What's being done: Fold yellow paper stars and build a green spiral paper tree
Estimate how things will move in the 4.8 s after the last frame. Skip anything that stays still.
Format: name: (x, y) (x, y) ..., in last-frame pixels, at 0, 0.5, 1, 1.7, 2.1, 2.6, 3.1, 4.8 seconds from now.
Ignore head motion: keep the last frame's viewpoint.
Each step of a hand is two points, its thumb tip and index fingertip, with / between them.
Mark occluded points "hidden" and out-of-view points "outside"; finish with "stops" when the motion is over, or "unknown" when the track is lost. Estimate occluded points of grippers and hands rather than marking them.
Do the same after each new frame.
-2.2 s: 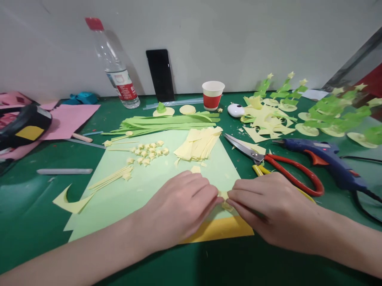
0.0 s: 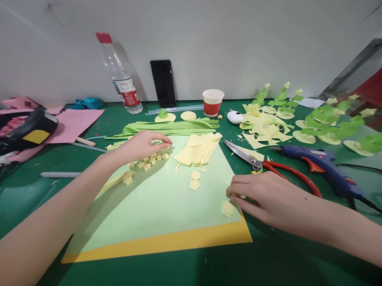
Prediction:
yellow folded paper pentagon/star: (227, 209) (227, 209) (228, 209) (234, 194) (235, 200) (246, 203) (246, 205) (240, 204)
left hand: (171, 145)/(171, 149) (173, 143)/(173, 148) (183, 144)/(183, 152) (226, 193)/(219, 217) (225, 195)/(218, 225) (237, 200)/(229, 223) (241, 212)/(223, 210) (225, 213)/(218, 222)
right hand: (232, 194)/(235, 208) (233, 194)/(233, 207) (234, 209)/(224, 209) (225, 201)/(233, 209) (240, 198)/(231, 200) (256, 191)/(245, 197) (247, 193)/(238, 198) (251, 202)/(234, 201)

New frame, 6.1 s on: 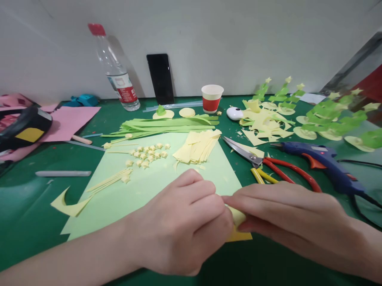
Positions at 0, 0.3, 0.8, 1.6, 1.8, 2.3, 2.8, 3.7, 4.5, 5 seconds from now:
yellow folded paper pentagon/star: (236, 216) (235, 201) (238, 199) (237, 205) (242, 200) (239, 204) (239, 209) (242, 227) (235, 201) (240, 206)
left hand: (221, 210)/(210, 233) (226, 211)/(216, 219) (229, 203)/(219, 204) (221, 208)/(207, 230) (233, 211)/(215, 217) (223, 200)/(219, 213) (224, 207)/(212, 228) (229, 221)/(224, 244) (220, 188)/(215, 216) (227, 206)/(212, 231)

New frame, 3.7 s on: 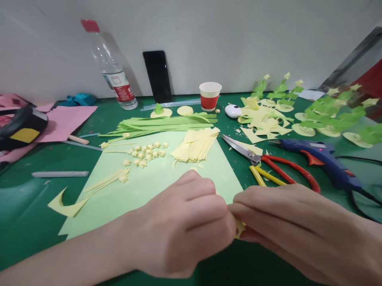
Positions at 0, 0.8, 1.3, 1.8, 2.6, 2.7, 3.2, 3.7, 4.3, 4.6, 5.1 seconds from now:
yellow folded paper pentagon/star: (239, 226) (231, 199) (237, 204) (243, 224) (243, 211) (241, 208) (241, 206) hidden (237, 202) (234, 199) (228, 181)
left hand: (225, 220)/(220, 243) (216, 187)/(212, 214) (223, 204)/(209, 230) (218, 222)/(212, 248) (221, 200)/(216, 227) (218, 200)/(220, 224) (226, 206)/(222, 217) (239, 231)/(228, 250) (228, 206)/(225, 215) (223, 200)/(225, 212) (226, 190)/(226, 181)
right hand: (243, 223)/(252, 253) (236, 204)/(254, 231) (244, 210)/(259, 236) (257, 228)/(280, 272) (243, 210)/(272, 236) (245, 209)/(268, 237) (253, 205)/(262, 232) unknown

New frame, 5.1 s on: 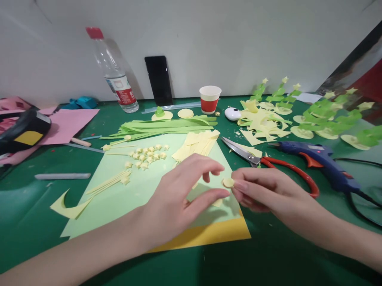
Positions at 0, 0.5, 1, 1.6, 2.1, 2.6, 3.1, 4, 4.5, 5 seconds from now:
yellow folded paper pentagon/star: (228, 183) (177, 138) (158, 147) stops
yellow folded paper pentagon/star: (217, 202) (217, 202) (217, 202) (217, 201) (231, 188) hidden hidden hidden hidden hidden
left hand: (227, 191)/(226, 183) (181, 144)/(180, 142) (159, 143)/(158, 142) (179, 141)/(180, 145) (229, 194)/(212, 217) (231, 196)/(222, 214) (241, 209)/(214, 217) (235, 203)/(223, 231) (230, 199)/(225, 228) (238, 210)/(220, 212)
right hand: (228, 184)/(246, 207) (223, 183)/(236, 210) (223, 191)/(224, 205) (220, 201)/(217, 205) (224, 200)/(234, 208) (237, 196)/(228, 191) (250, 212)/(236, 209) (256, 196)/(230, 198) (250, 195)/(233, 198) (249, 200)/(235, 202)

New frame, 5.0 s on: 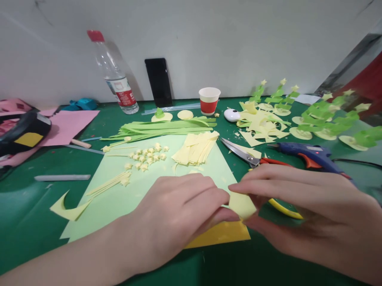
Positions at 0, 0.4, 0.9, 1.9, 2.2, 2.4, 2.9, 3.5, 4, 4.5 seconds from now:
yellow folded paper pentagon/star: (241, 204) (243, 208) (245, 218) (234, 193) (233, 191) (231, 195) (233, 196) (233, 198) (231, 198) (235, 202)
left hand: (235, 211)/(219, 213) (232, 213)/(219, 219) (229, 207)/(205, 237) (223, 197)/(220, 200) (219, 187)/(224, 194) (224, 187)/(230, 196) (220, 193)/(233, 193) (219, 197)/(219, 195) (221, 196)/(212, 205) (219, 197)/(216, 212)
right hand: (247, 201)/(232, 204) (250, 209)/(232, 209) (251, 222)/(236, 222) (232, 194)/(225, 219) (229, 185)/(241, 231) (228, 190)/(236, 232) (231, 189)/(232, 226) (229, 186)/(220, 186) (225, 220)/(222, 195) (226, 221)/(228, 200)

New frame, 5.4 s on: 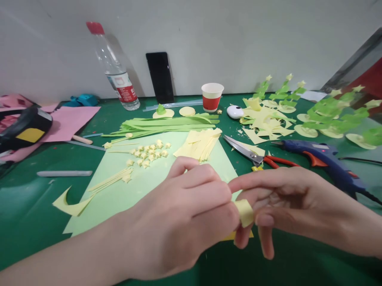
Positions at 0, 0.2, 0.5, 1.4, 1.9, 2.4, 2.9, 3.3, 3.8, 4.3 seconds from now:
yellow folded paper pentagon/star: (244, 212) (252, 206) (253, 215) (254, 217) (252, 218) (257, 225) (256, 218) (251, 225) (248, 202) (247, 206)
left hand: (225, 203)/(224, 233) (234, 200)/(221, 207) (237, 209)/(224, 216) (236, 207)/(220, 230) (230, 212)/(221, 233) (234, 208)/(232, 233) (238, 209)/(227, 221) (233, 218)/(223, 238) (232, 197)/(229, 204) (229, 201)/(223, 216)
right hand: (245, 217)/(222, 204) (251, 224)/(242, 200) (251, 244)/(250, 213) (249, 246)/(252, 213) (250, 248)/(252, 214) (264, 243)/(254, 216) (257, 248)/(254, 213) (247, 252)/(251, 222) (254, 213)/(247, 191) (248, 215)/(245, 202)

